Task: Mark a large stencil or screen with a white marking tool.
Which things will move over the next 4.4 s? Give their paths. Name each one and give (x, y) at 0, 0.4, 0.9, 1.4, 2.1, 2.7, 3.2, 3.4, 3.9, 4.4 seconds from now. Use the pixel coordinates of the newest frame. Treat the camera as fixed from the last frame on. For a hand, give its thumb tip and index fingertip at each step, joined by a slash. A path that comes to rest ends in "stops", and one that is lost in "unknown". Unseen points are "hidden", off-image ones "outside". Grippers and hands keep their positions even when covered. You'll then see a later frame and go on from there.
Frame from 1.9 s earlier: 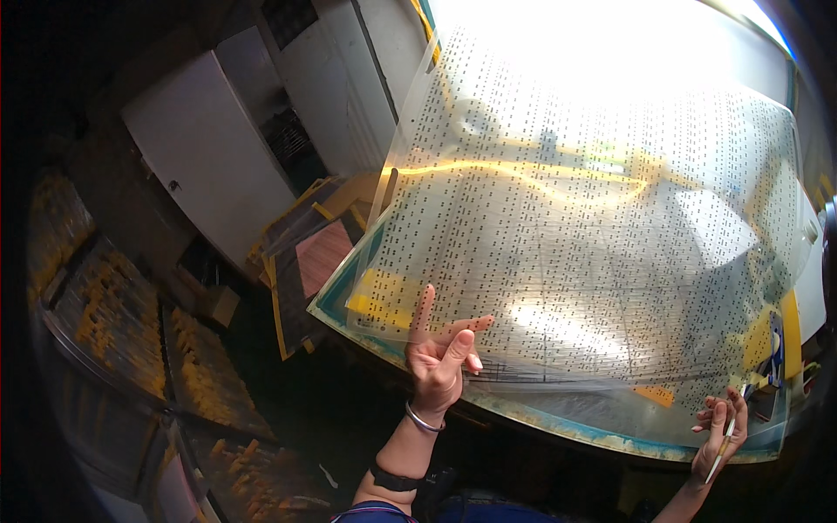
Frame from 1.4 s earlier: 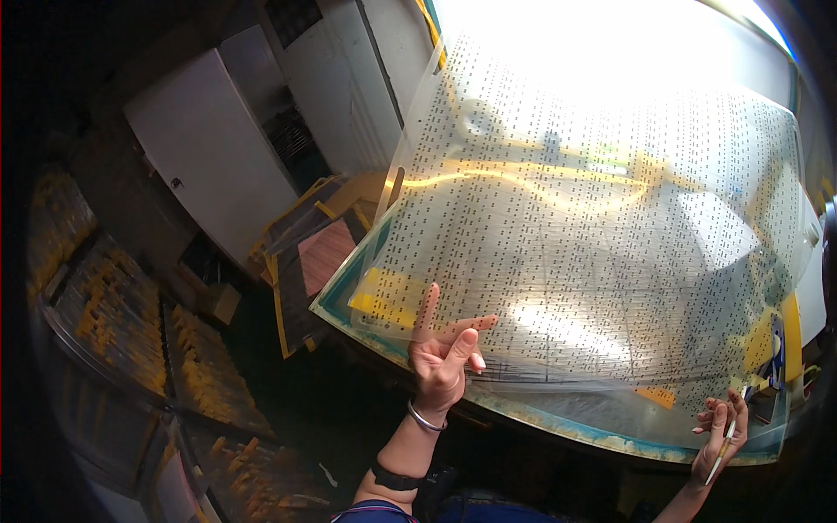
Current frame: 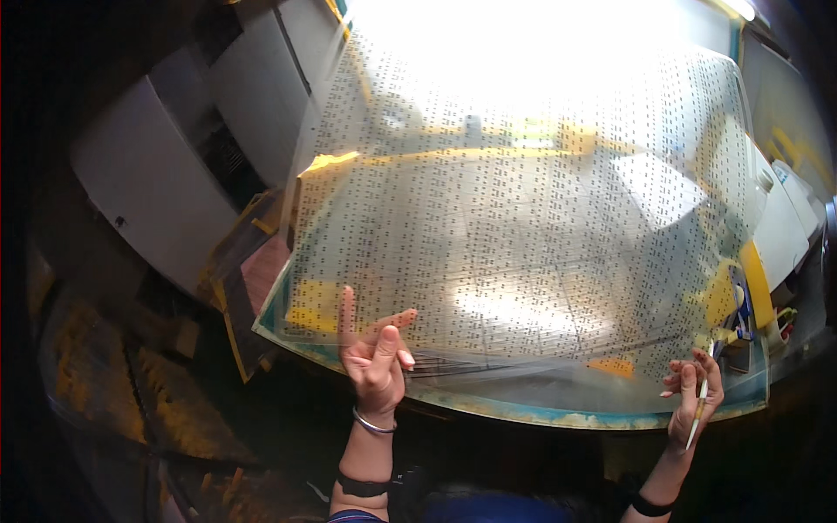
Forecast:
large transparent film sheet with black dot pattern: (526, 196) (529, 196) (528, 193) (540, 189) (558, 186) (559, 185) (553, 206) (544, 236) (539, 275) (537, 295)
white pen-like marking tool: (701, 399) (703, 399) (703, 400) (701, 400) (701, 401) (702, 401) (706, 398) (704, 396) (706, 382) (669, 413)
left hand: (389, 330)/(348, 289) (390, 329)/(348, 288) (391, 329)/(349, 289) (386, 329)/(344, 290) (385, 327)/(341, 289) (385, 327)/(341, 289) (387, 327)/(348, 288) (385, 334)/(354, 294) (399, 389)/(386, 345) (506, 421)/(510, 388)
right hand: (692, 364)/(696, 349) (693, 365)/(697, 350) (694, 364)/(697, 349) (691, 366)/(695, 352) (691, 367)/(693, 354) (692, 366)/(692, 354) (696, 365)/(699, 351) (693, 363)/(696, 347) (691, 364)/(691, 348) (685, 392)/(654, 363)

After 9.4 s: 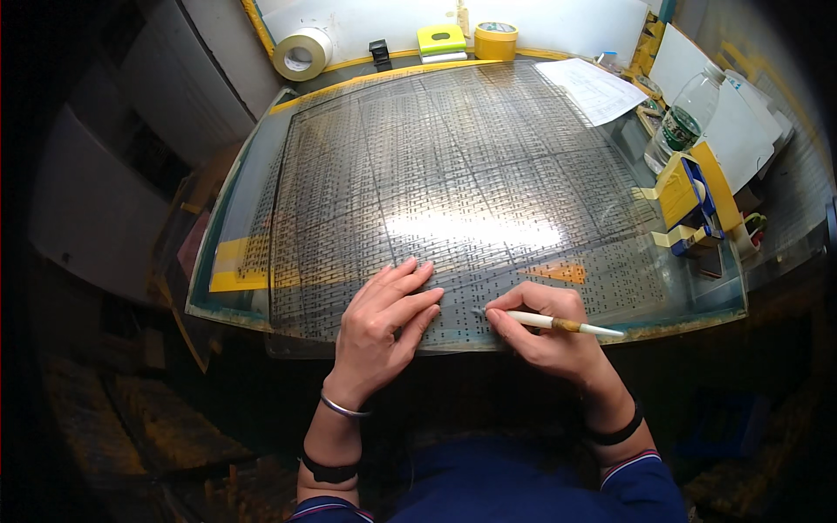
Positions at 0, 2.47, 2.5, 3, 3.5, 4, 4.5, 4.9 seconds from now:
large transparent film sheet with black dot pattern: (450, 183) (450, 183) (450, 183) (450, 183) (425, 183) (398, 127) (384, 52) (390, 18)
white pen-like marking tool: (552, 323) (620, 327) (630, 323) (649, 305) (647, 312) (636, 293) (639, 312) (630, 310)
left hand: (435, 308)/(437, 292) (329, 286)/(333, 247) (296, 279)/(301, 238) (387, 377)/(414, 377) (288, 311)/(281, 279) (257, 297)/(249, 273) (232, 287)/(220, 262) (260, 271)/(233, 251)
right hand: (496, 317)/(499, 315) (597, 293)/(572, 299) (612, 286)/(585, 293) (631, 263)/(611, 271) (628, 271)/(618, 274) (620, 264)/(632, 235) (602, 294)/(597, 270) (598, 287)/(596, 270)

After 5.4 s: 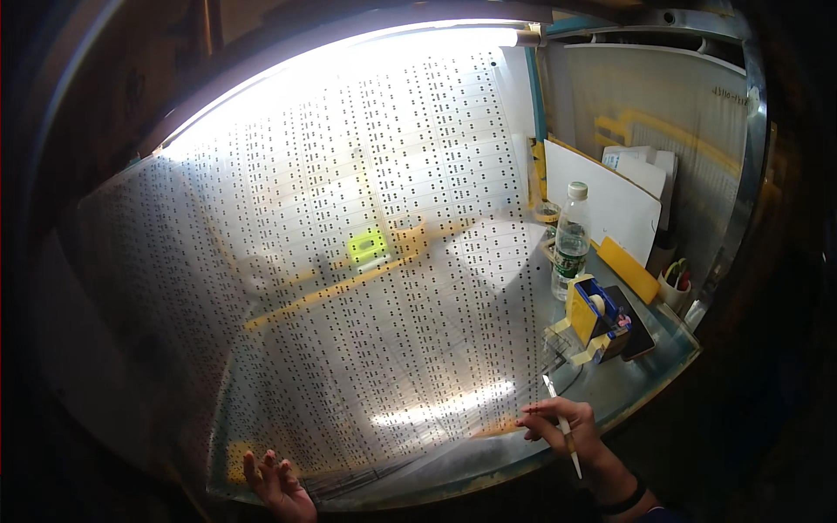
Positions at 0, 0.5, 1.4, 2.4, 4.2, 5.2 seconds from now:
large transparent film sheet with black dot pattern: (320, 261) (317, 258) (311, 264) (314, 262) (315, 282) (313, 277)
right hand: (527, 422)/(525, 411) (523, 422)/(523, 411) (523, 422)/(523, 410) (525, 421)/(524, 410) (535, 412)/(536, 404) (540, 405)/(540, 397)

